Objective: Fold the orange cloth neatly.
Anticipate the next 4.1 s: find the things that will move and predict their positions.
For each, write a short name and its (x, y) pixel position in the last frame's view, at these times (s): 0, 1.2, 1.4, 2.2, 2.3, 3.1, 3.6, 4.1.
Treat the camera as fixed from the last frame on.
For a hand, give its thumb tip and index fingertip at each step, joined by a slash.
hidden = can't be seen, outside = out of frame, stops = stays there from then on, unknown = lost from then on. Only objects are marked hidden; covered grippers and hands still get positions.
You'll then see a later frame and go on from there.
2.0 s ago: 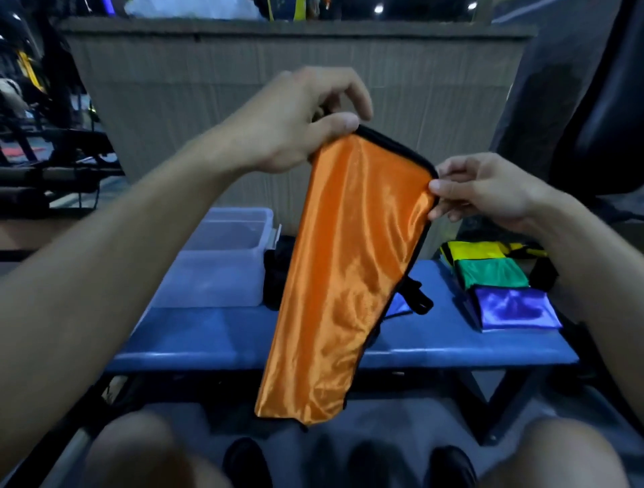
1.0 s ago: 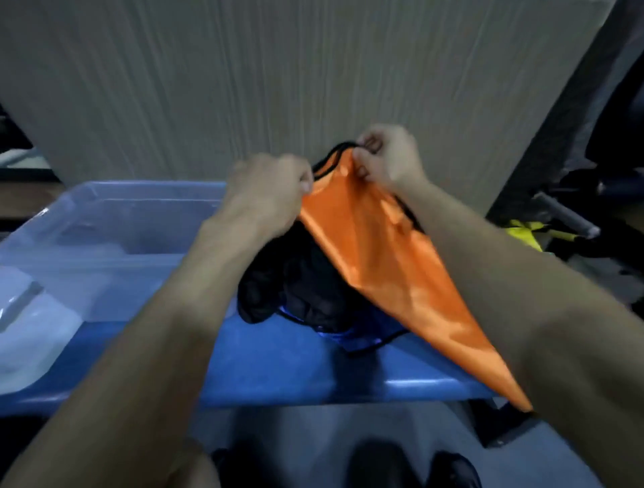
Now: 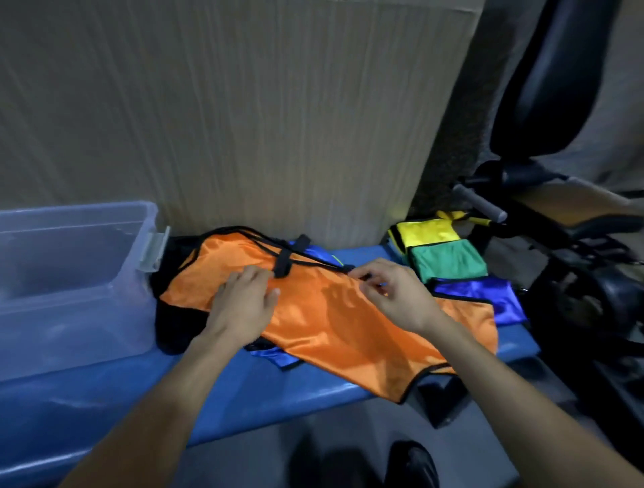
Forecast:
orange satin cloth with black trim: (327, 317) (324, 312) (328, 312) (332, 306) (334, 307) (327, 305) (365, 322) (338, 322)
left hand: (275, 291)/(269, 278) (441, 323)/(438, 309) (447, 314)/(447, 281) (456, 302)/(450, 297) (463, 301)/(466, 295) (481, 287)/(486, 281) (350, 316)/(345, 312) (308, 289)/(304, 260)
right hand: (365, 289)/(352, 281) (465, 320)/(482, 318) (442, 328)/(454, 319) (478, 312)/(478, 317) (484, 302)/(483, 311) (482, 291)/(489, 297) (509, 282)/(512, 286) (444, 263)/(455, 270)

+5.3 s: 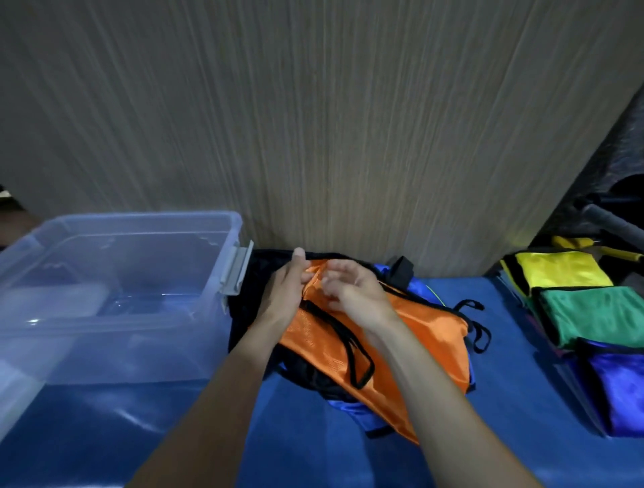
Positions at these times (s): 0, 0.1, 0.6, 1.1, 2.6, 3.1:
orange satin cloth with black trim: (362, 352) (370, 354) (376, 338) (376, 339) (420, 451) (428, 463)
left hand: (302, 249)/(319, 263) (323, 266)/(317, 266) (310, 255)/(306, 255) (308, 267)/(298, 273) (321, 379)/(293, 399) (408, 428)/(410, 414)
right hand: (323, 284)/(323, 267) (340, 283)/(335, 263) (427, 312)/(436, 304) (436, 348)/(445, 361) (494, 414)/(518, 399) (434, 404)/(425, 375)

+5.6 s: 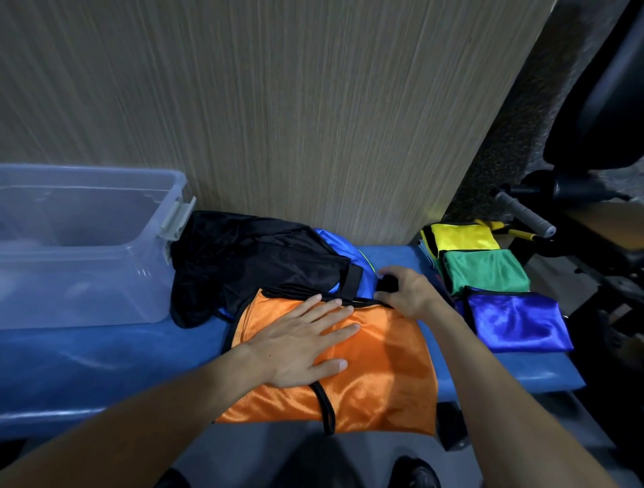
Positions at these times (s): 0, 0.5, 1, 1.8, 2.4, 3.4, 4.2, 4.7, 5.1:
orange satin cloth with black trim: (352, 364) (353, 365) (348, 363) (346, 364) (377, 353) (317, 335) (306, 346) stops
right hand: (376, 298)/(379, 277) (389, 276)/(398, 273) (396, 290)/(418, 293) (392, 309)/(414, 327) (420, 329)/(417, 298) (279, 377)/(274, 323) (315, 432)/(282, 379) (339, 426)/(292, 381) (342, 393)/(320, 373)

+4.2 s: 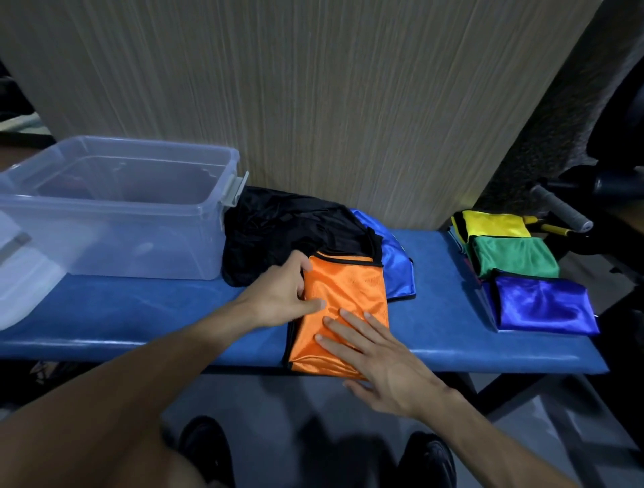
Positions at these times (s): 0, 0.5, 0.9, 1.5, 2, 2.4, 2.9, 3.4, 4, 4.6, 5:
orange satin cloth with black trim: (342, 307) (342, 305) (342, 305) (391, 270) (397, 291) (399, 278) (398, 271) (399, 273) (397, 277) stops
left hand: (323, 300)/(310, 273) (320, 396)/(335, 348) (303, 353)/(326, 330) (356, 220)/(369, 202) (367, 243)/(371, 234) (373, 233)/(369, 212) (418, 322)/(413, 318) (410, 327)/(403, 335) (388, 280)/(389, 284) (375, 338)/(372, 326) (369, 367)/(367, 348)
right hand: (346, 381)/(320, 333) (367, 379)/(328, 336) (373, 348)/(354, 331) (424, 256)/(423, 255) (425, 298)/(438, 281) (428, 332)/(434, 307) (423, 381)/(424, 353) (437, 326)/(427, 325) (423, 315)/(420, 303) (390, 333)/(371, 298) (394, 342)/(371, 298)

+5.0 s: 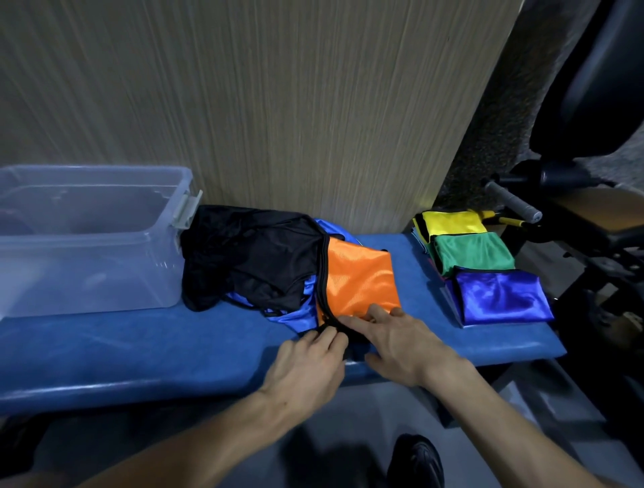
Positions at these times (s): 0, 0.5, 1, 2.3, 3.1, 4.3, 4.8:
orange satin cloth with black trim: (357, 284) (361, 283) (363, 280) (370, 312) (366, 306) (381, 311) (377, 306)
left hand: (341, 380)/(337, 360) (339, 302)/(341, 306) (344, 326)/(341, 312) (345, 296)/(319, 306) (331, 279)/(334, 291) (365, 304)/(366, 290) (372, 283)/(375, 279)
right hand: (363, 350)/(337, 309) (369, 359)/(339, 316) (395, 348)/(379, 315) (393, 296)/(393, 300) (392, 288)/(396, 299) (396, 282)/(399, 291) (395, 281)/(406, 283)

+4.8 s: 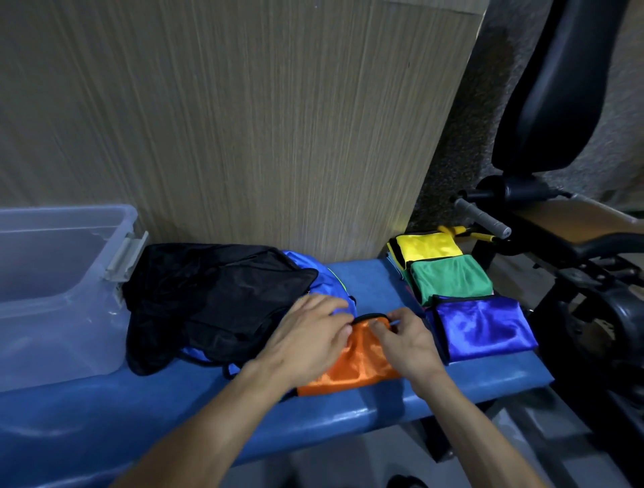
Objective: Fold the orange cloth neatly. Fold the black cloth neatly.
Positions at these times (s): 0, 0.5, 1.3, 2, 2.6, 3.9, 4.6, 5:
orange satin cloth with black trim: (354, 360) (361, 294) (355, 254) (306, 287) stops
black cloth: (211, 300) (211, 300) (211, 300) (251, 259) (313, 270) (272, 296) (269, 312) (270, 348)
left hand: (347, 326)/(351, 318) (283, 329)/(302, 325) (287, 332)/(312, 312) (222, 243)/(243, 244) (230, 323)/(230, 310) (169, 217)/(179, 212) (157, 189)/(191, 181) (204, 249)/(229, 231)
right hand: (373, 319)/(384, 320) (381, 258)/(382, 251) (327, 280)/(331, 272) (239, 316)/(259, 242) (395, 225)/(381, 211) (349, 256)/(335, 261) (361, 267)/(339, 242) (315, 295)/(314, 291)

